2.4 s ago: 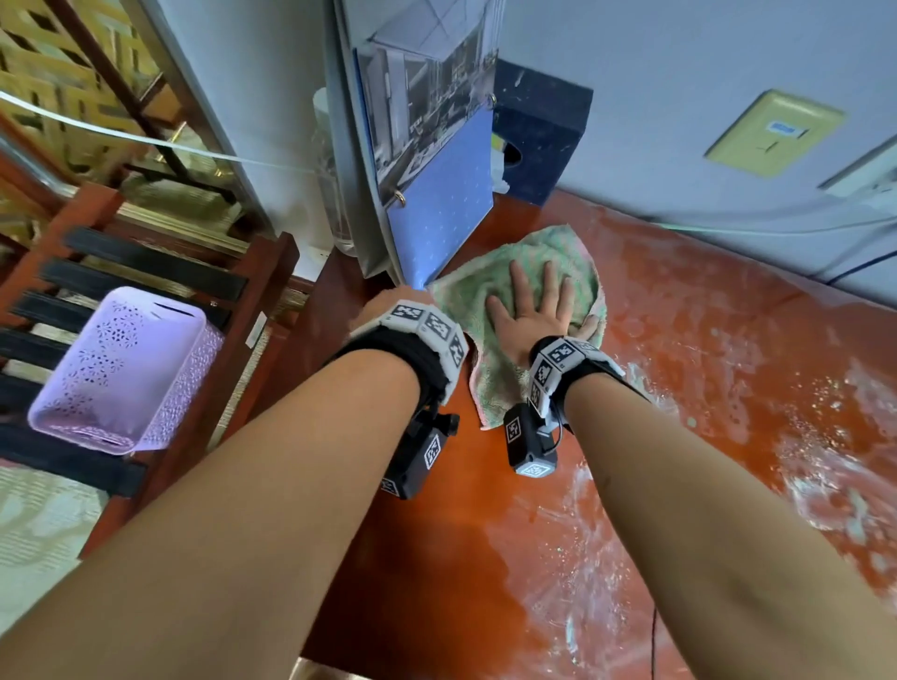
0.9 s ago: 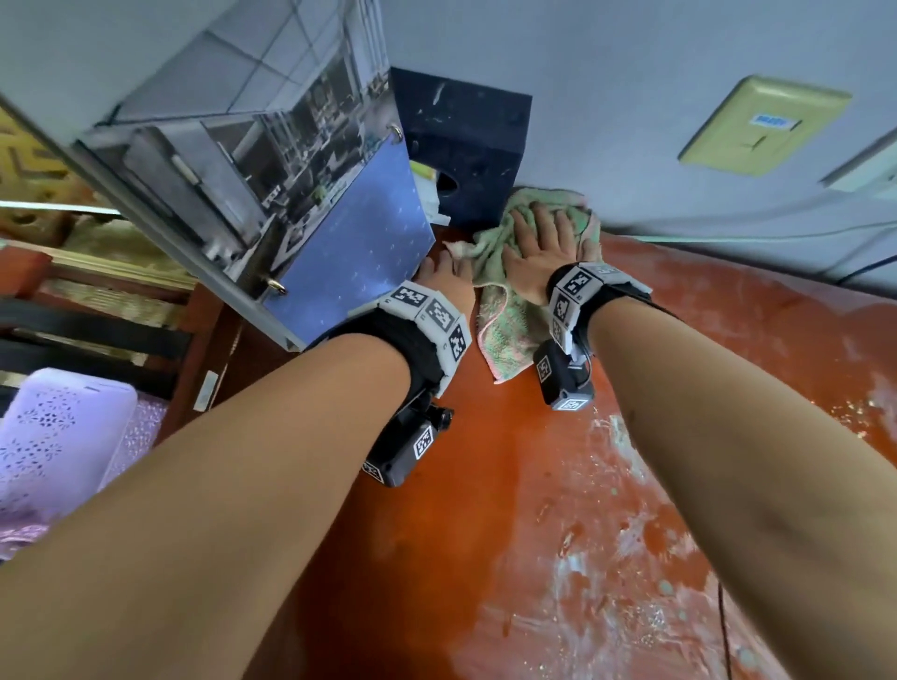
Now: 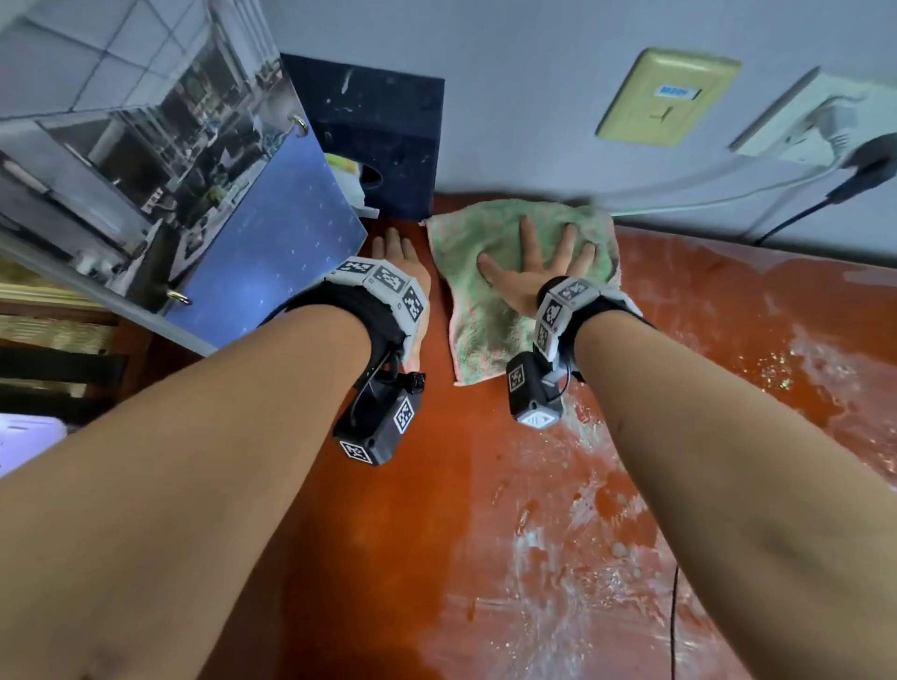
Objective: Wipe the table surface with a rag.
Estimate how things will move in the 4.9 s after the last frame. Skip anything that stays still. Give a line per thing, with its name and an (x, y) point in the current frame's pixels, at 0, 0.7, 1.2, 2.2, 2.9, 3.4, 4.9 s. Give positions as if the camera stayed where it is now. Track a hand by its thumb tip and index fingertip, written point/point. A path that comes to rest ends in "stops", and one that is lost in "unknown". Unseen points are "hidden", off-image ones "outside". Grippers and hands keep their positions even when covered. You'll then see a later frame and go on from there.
green rag with pink edging: (519, 278) (536, 284) (531, 288) (524, 377) (510, 436) (512, 446) (440, 638)
left hand: (415, 298)/(404, 235) (412, 283)/(409, 242) (410, 294)/(400, 237) (417, 454)/(422, 313) (410, 470)/(391, 366) (406, 539)/(385, 400) (331, 663)/(355, 491)
right hand: (474, 261)/(519, 231) (464, 290)/(545, 236) (458, 298)/(530, 245) (443, 402)/(515, 315) (430, 476)/(502, 371) (485, 445)/(501, 395) (348, 663)/(412, 558)

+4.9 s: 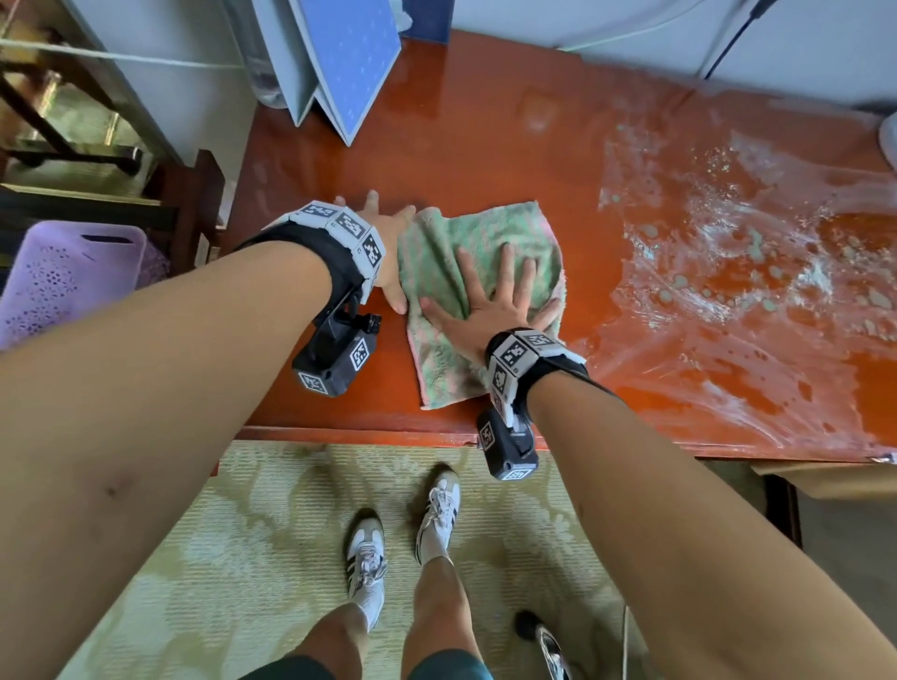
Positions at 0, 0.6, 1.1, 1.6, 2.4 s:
green rag with pink edging: (481, 294) (486, 327) (399, 340) (477, 359) (562, 353)
left hand: (403, 311)/(411, 202) (370, 317)/(381, 231) (312, 356)/(325, 255) (389, 374)/(421, 283) (457, 356)/(449, 273)
right hand: (417, 300)/(456, 250) (423, 317)/(478, 280) (334, 362)/(365, 303) (423, 381)/(445, 323) (517, 360)/(547, 311)

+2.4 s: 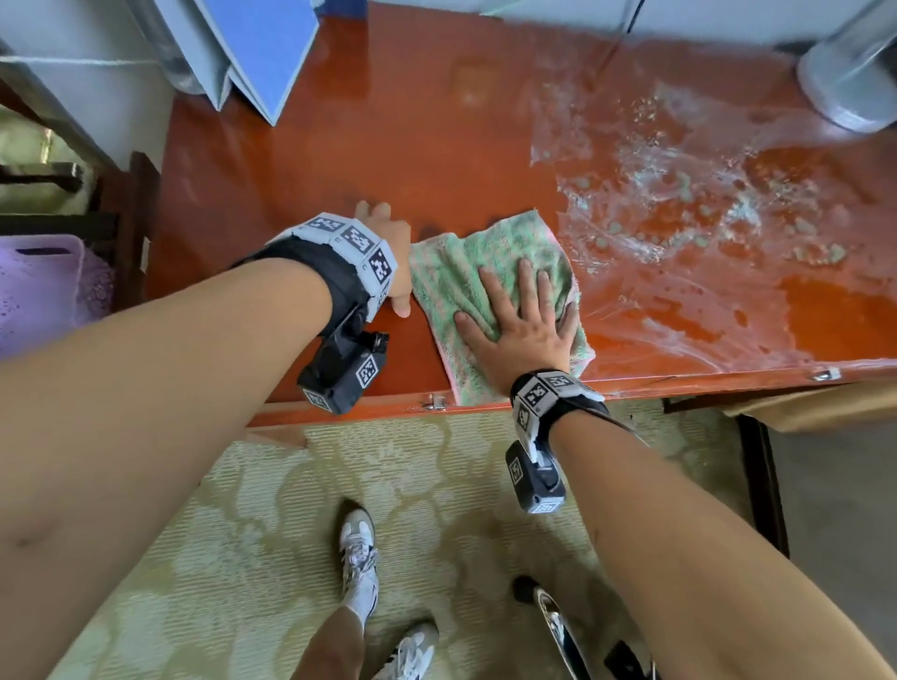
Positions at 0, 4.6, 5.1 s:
green rag with pink edging: (505, 304) (593, 62) (593, 58)
right hand: (460, 315)/(486, 266) (571, 36)/(576, 32) (555, 36)/(577, 34)

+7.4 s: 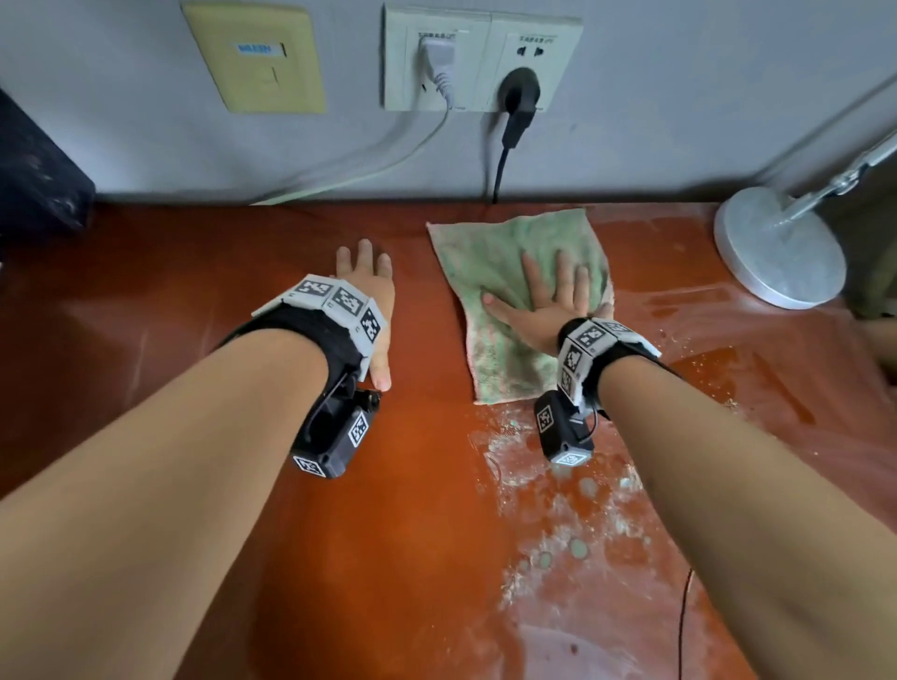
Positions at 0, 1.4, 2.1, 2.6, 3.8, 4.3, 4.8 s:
green rag with pink edging: (526, 297) (539, 444) (508, 598) (472, 669) outside outside outside
left hand: (377, 389)/(376, 252) (377, 492)/(369, 334) (404, 593)/(396, 437) outside/(368, 536) outside/(135, 615) outside/(154, 622) (425, 677)/(436, 582)
right hand: (475, 300)/(521, 256) (481, 435)/(543, 388) (441, 625)/(496, 518) outside/(439, 587) outside/(382, 667) outside outside/(513, 645)

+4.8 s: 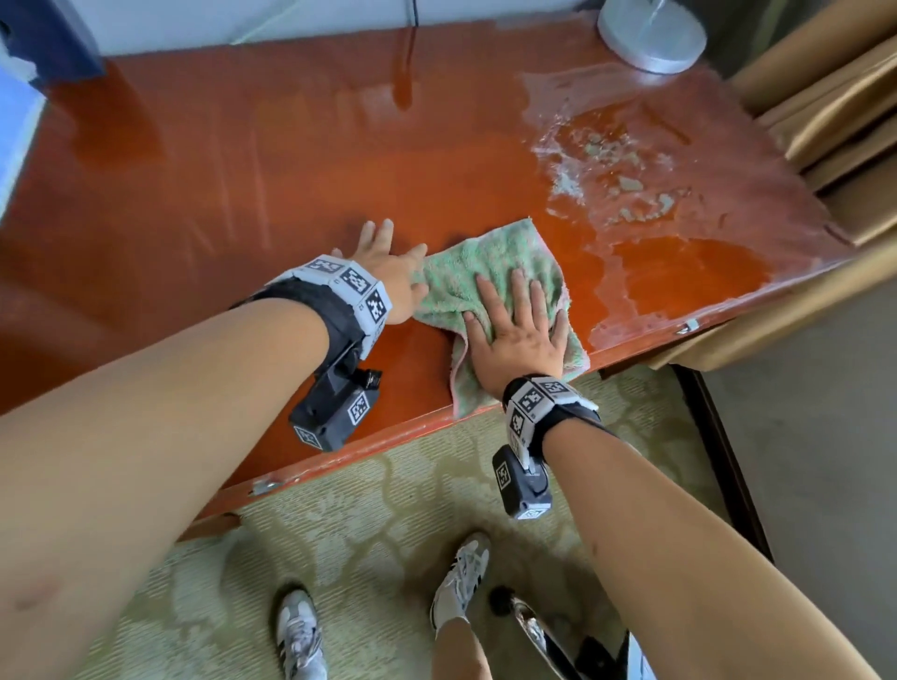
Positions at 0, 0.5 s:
green rag with pink edging: (505, 308) (640, 263)
left hand: (425, 286)/(422, 241) (545, 240)/(522, 202)
right hand: (468, 315)/(484, 273) (617, 258)/(636, 230)

